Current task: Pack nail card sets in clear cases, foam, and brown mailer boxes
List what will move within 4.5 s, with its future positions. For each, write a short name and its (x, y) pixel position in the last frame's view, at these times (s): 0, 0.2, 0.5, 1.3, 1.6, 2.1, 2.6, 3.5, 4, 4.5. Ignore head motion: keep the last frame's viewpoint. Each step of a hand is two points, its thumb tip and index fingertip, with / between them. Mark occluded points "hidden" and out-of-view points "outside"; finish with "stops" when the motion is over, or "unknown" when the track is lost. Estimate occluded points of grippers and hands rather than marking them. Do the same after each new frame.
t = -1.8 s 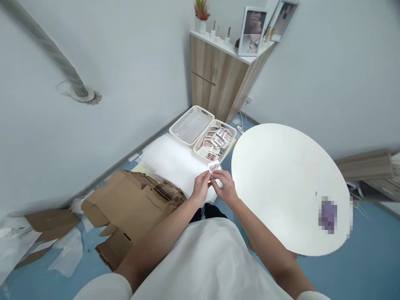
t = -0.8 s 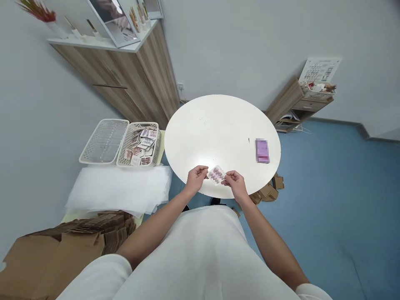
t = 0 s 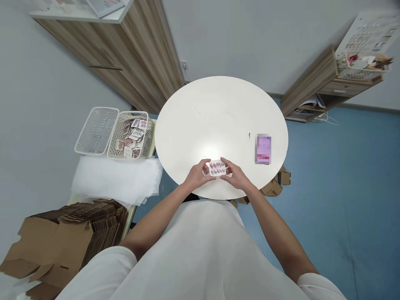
white card of pink press-on nails: (217, 168) (214, 166) (200, 162) (181, 161) (181, 161) (178, 159) (171, 152) (166, 142) stops
left hand: (215, 178)/(211, 161) (211, 177)/(208, 159) (196, 170)/(194, 154) (176, 167)/(179, 157) (176, 167)/(177, 157) (172, 167)/(173, 156) unknown
right hand: (222, 178)/(222, 158) (219, 173)/(217, 157) (207, 171)/(207, 154) (185, 168)/(187, 155) (185, 169)/(188, 157) (181, 167)/(187, 156) (172, 159)/(179, 149) (166, 152)/(173, 140) (167, 158)/(170, 148) (128, 164)/(131, 160)

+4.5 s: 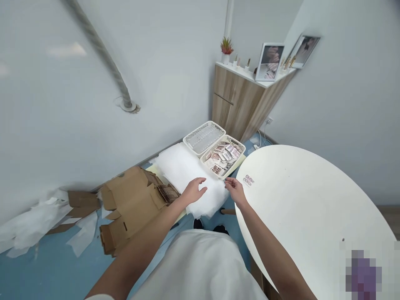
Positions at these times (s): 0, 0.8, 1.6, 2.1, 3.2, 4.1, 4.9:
clear hinged plastic case: hidden hidden (190, 146) (193, 144) (247, 214) (317, 266) (313, 260)
left hand: (206, 188)/(207, 180) (186, 150)/(187, 147) (186, 148)/(188, 145) (188, 144)/(189, 140) (241, 208)/(241, 203) (314, 262)/(307, 257) (308, 274)/(310, 244)
right hand: (227, 183)/(226, 179) (200, 152)/(196, 145) (192, 150)/(186, 142) (198, 146)/(197, 140) (258, 223)/(258, 224) (317, 278)/(318, 269) (321, 286)/(321, 271)

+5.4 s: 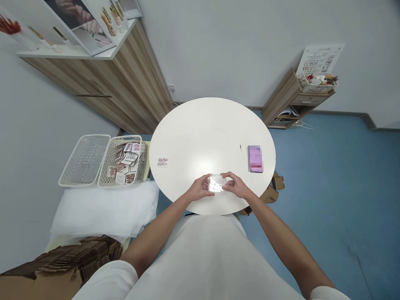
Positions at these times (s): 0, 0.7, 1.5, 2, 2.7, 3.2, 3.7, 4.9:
clear hinged plastic case: (216, 183) (213, 180) (211, 178) (211, 175) stops
left hand: (215, 195)/(214, 176) (208, 187)/(207, 184) (206, 184)/(205, 181) (207, 186)/(204, 179) (207, 188)/(208, 182) (203, 188)/(200, 180) (164, 180)/(163, 173) (160, 169)/(160, 158)
right hand: (223, 186)/(223, 179) (221, 173)/(220, 173) (218, 180)/(218, 177) (218, 181)/(218, 174) (218, 185)/(217, 178) (220, 185)/(221, 177) (191, 180)/(191, 175) (169, 168)/(169, 159)

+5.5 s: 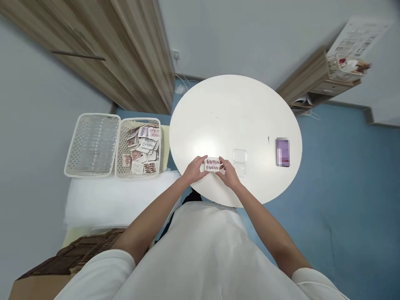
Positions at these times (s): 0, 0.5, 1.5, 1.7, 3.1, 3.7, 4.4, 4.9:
white card of pink press-on nails: (212, 164) (242, 172) (241, 170) (241, 169) (250, 185) (249, 181) (254, 173) (240, 170)
clear hinged plastic case: (239, 164) (239, 164) (240, 165) (241, 164) (250, 179) (249, 180) (253, 172) (240, 170)
left hand: (209, 172)/(209, 157) (236, 180)/(237, 167) (235, 177)/(235, 163) (236, 174)/(230, 162) (241, 188)/(237, 176) (241, 183)/(239, 174) (250, 177)/(243, 173) (235, 178)/(231, 167)
right hand: (217, 173)/(219, 157) (244, 180)/(245, 167) (243, 178)/(243, 164) (246, 175)/(247, 162) (259, 173)/(253, 167) (260, 180)/(255, 171) (258, 174)/(256, 165) (245, 171)/(244, 163)

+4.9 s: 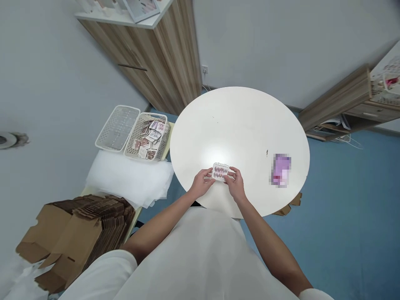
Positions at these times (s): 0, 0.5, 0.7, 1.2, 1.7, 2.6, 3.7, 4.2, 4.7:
white card of pink press-on nails: (220, 172) (186, 158) (180, 152) (179, 144) stops
clear hinged plastic case: (220, 172) (186, 157) (180, 151) (179, 143) stops
thin white foam sheet: (139, 179) (139, 179) (139, 179) (139, 179) (139, 179) (139, 179) (136, 177) (134, 178) (128, 178)
left hand: (215, 180)/(214, 169) (182, 164)/(182, 154) (177, 158)/(176, 149) (177, 150)/(177, 141) (178, 152)/(175, 141) (135, 187)/(129, 182) (125, 178)/(130, 178) (116, 184)/(122, 183) (116, 179)/(112, 182)
right hand: (225, 176)/(229, 168) (190, 166)/(196, 153) (182, 159)/(189, 147) (182, 151)/(188, 140) (180, 153)/(191, 140) (148, 179)/(146, 174) (131, 186)/(125, 180) (125, 172)/(127, 170) (118, 169)/(118, 170)

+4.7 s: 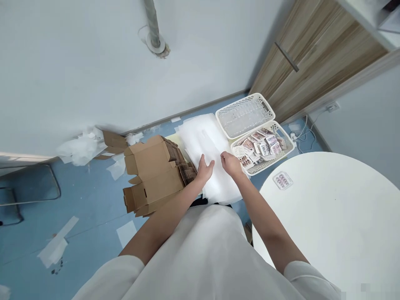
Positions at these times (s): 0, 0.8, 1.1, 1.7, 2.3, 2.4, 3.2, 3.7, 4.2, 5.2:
white card of pink press-on nails: (283, 180) (283, 180) (283, 180) (283, 180) (283, 180) (283, 180) (283, 180) (281, 181) (295, 211) (297, 262)
clear hinged plastic case: (283, 180) (283, 180) (283, 180) (283, 180) (283, 180) (283, 180) (283, 180) (281, 181) (295, 211) (297, 262)
thin white foam sheet: (214, 162) (273, 189) (303, 228) (304, 244) (301, 244) stops
left hand: (213, 161)/(203, 155) (248, 188)/(247, 178) (273, 212)/(277, 198) (284, 232)/(294, 223) (283, 251)/(295, 243) (283, 252)/(295, 243) (278, 204)/(280, 190) (272, 182)/(273, 174) (283, 208)/(287, 200) (281, 261)/(296, 258)
right hand: (224, 158)/(221, 156) (289, 220)/(289, 211) (307, 265)/(318, 254) (302, 274)/(314, 268) (294, 270)/(304, 261) (294, 271)/(304, 262) (293, 231)/(293, 222) (278, 193)/(283, 187) (292, 222)/(296, 216) (285, 272)/(296, 263)

